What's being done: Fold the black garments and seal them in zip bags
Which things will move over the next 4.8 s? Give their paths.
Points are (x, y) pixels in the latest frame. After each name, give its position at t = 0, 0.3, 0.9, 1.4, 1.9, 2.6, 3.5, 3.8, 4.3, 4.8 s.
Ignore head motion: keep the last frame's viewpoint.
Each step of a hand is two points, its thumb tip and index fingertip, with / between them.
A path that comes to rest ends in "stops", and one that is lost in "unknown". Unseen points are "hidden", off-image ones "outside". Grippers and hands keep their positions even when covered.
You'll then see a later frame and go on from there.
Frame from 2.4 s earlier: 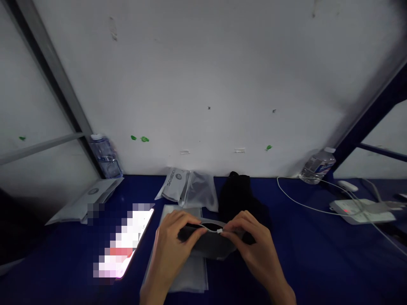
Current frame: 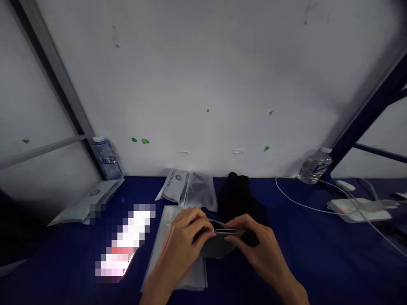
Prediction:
frosted zip bag with barcode label: (213, 242) (211, 240) (213, 241) (212, 240) (213, 239) (208, 238) (206, 239) (205, 239) (203, 239) (201, 238)
black garment: (215, 241) (213, 237) (214, 238) (214, 236) (215, 236) (210, 236) (209, 235) (208, 237) (206, 236) (202, 233)
left hand: (212, 230)/(215, 231) (200, 222)/(203, 227) (203, 223)/(211, 225) (202, 221)/(213, 214) (204, 220)/(210, 226) (193, 220)/(197, 226) (191, 222)/(194, 227) (187, 222)/(190, 228) (184, 225)/(188, 222) (187, 224)/(189, 224)
right hand: (227, 235)/(229, 228) (227, 232)/(229, 230) (229, 234)/(228, 233) (228, 230)/(228, 235) (229, 228)/(229, 233) (229, 226)/(228, 230) (221, 233)/(218, 215) (219, 230)/(215, 221) (219, 230)/(216, 220) (211, 231)/(212, 219)

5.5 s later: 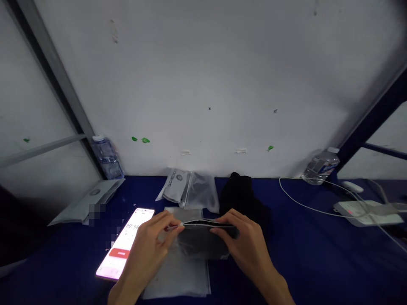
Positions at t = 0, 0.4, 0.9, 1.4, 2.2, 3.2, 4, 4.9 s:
frosted zip bag with barcode label: (202, 240) (202, 238) (200, 240) (203, 249) (204, 236) (210, 235) (191, 239) (182, 241)
black garment: (205, 238) (204, 235) (203, 233) (205, 235) (212, 228) (215, 235) (244, 236) (257, 232)
left hand: (182, 224)/(180, 232) (176, 222)/(174, 224) (176, 224)/(183, 224) (180, 230)/(181, 239) (165, 225)/(163, 209) (190, 229)/(188, 229) (174, 223)/(169, 219) (164, 220)/(163, 212)
right hand: (215, 225)/(217, 225) (216, 226)/(217, 219) (226, 230)/(218, 232) (228, 244)/(222, 245) (224, 220)/(225, 227) (237, 223)/(240, 228) (246, 208)/(245, 209) (205, 240)/(204, 232)

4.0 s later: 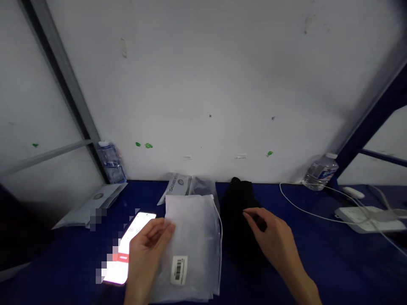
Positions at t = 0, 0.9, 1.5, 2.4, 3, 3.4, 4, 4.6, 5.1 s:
frosted zip bag with barcode label: (193, 242) (184, 245) (181, 260) (187, 259) (187, 255) stops
black garment: (245, 241) (258, 237) (258, 237) (258, 237) (258, 237) (258, 237) (258, 237) (255, 237) (254, 211)
left hand: (176, 226)/(172, 222) (167, 223)/(166, 215) (172, 234)/(173, 225) (188, 248)/(181, 227) (189, 242)/(181, 222) (190, 244)/(182, 224) (185, 246)/(185, 224) stops
right hand: (247, 213)/(246, 213) (207, 244)/(206, 236) (205, 257)/(201, 246) (218, 253)/(202, 235) (225, 265)/(202, 235) (220, 258)/(200, 243) (222, 258)/(197, 245) (240, 218)/(231, 200) (265, 179)/(267, 181)

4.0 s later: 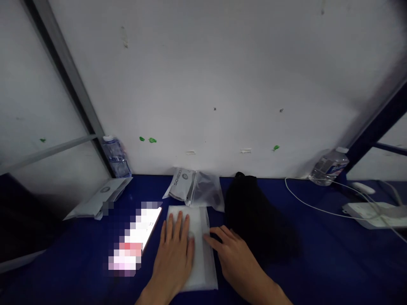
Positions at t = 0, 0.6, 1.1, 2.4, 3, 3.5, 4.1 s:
black garment: (263, 229) (261, 230) (261, 205) (241, 212) stops
frosted zip bag with printed text and barcode: (208, 190) (208, 190) (208, 190) (201, 187) (212, 182) (216, 191) (209, 214)
dark navy garment: hidden hidden hidden (205, 187) (217, 184) (222, 194) (214, 216)
left hand: (190, 237)/(190, 217) (193, 238)/(190, 216) (192, 238)/(189, 216) (192, 238)/(188, 219) (192, 238)/(189, 218) (186, 227)/(184, 206) (187, 197)/(187, 200)
right hand: (227, 249)/(202, 237) (246, 211)/(237, 194) (272, 173)/(274, 174) (197, 204)/(201, 198) (220, 180)/(218, 179) (235, 185)/(240, 189) (226, 207)/(232, 211)

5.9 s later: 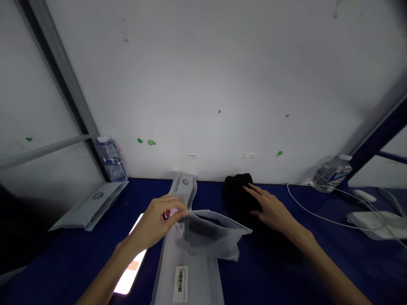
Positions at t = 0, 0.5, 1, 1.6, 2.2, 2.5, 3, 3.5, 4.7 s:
frosted zip bag with printed text and barcode: (212, 235) (215, 237) (208, 225) (215, 229) (218, 234) (216, 239) (214, 244) (219, 247) (217, 229)
dark navy garment: (210, 229) (213, 233) (208, 223) (219, 228) (222, 232) (219, 238) (217, 244) (218, 249) (217, 227)
left hand: (188, 211)/(188, 217) (192, 216)/(192, 219) (184, 211)/(181, 213) (189, 213)/(188, 216) (192, 217)/(192, 217) (197, 225)/(196, 226) (200, 230)/(201, 228) (203, 233)/(199, 235) (187, 207)/(184, 212)
right hand: (255, 210)/(243, 187) (226, 236)/(220, 223) (228, 218)/(222, 213) (223, 215)/(221, 217) (227, 219)/(223, 223) (224, 225)/(220, 228) (221, 229)/(219, 233) (220, 235)/(216, 230) (249, 211)/(243, 210)

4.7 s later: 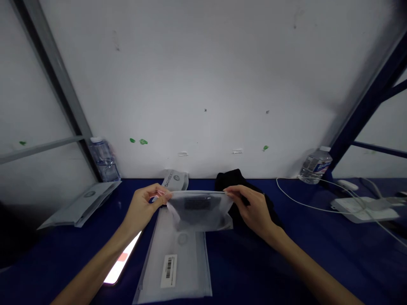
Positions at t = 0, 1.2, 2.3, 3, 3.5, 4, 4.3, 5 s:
frosted zip bag with printed text and barcode: (200, 211) (199, 215) (204, 223) (203, 224) (209, 215) (207, 214) (208, 220) (203, 232)
dark navy garment: (200, 209) (200, 212) (208, 218) (206, 216) (214, 208) (219, 197) (229, 180) (242, 206)
left hand: (172, 193)/(169, 198) (174, 200)/(174, 199) (187, 213)/(191, 215) (185, 217)/(190, 209) (190, 220)/(189, 209) (184, 210)/(171, 222) (183, 213)/(171, 221) (183, 218)/(171, 225)
right hand: (229, 193)/(224, 193) (231, 197)/(229, 196) (223, 213)/(230, 219) (218, 220)/(211, 209) (228, 203)/(232, 208) (237, 192)/(241, 199) (254, 185)/(257, 188) (247, 182)/(253, 190)

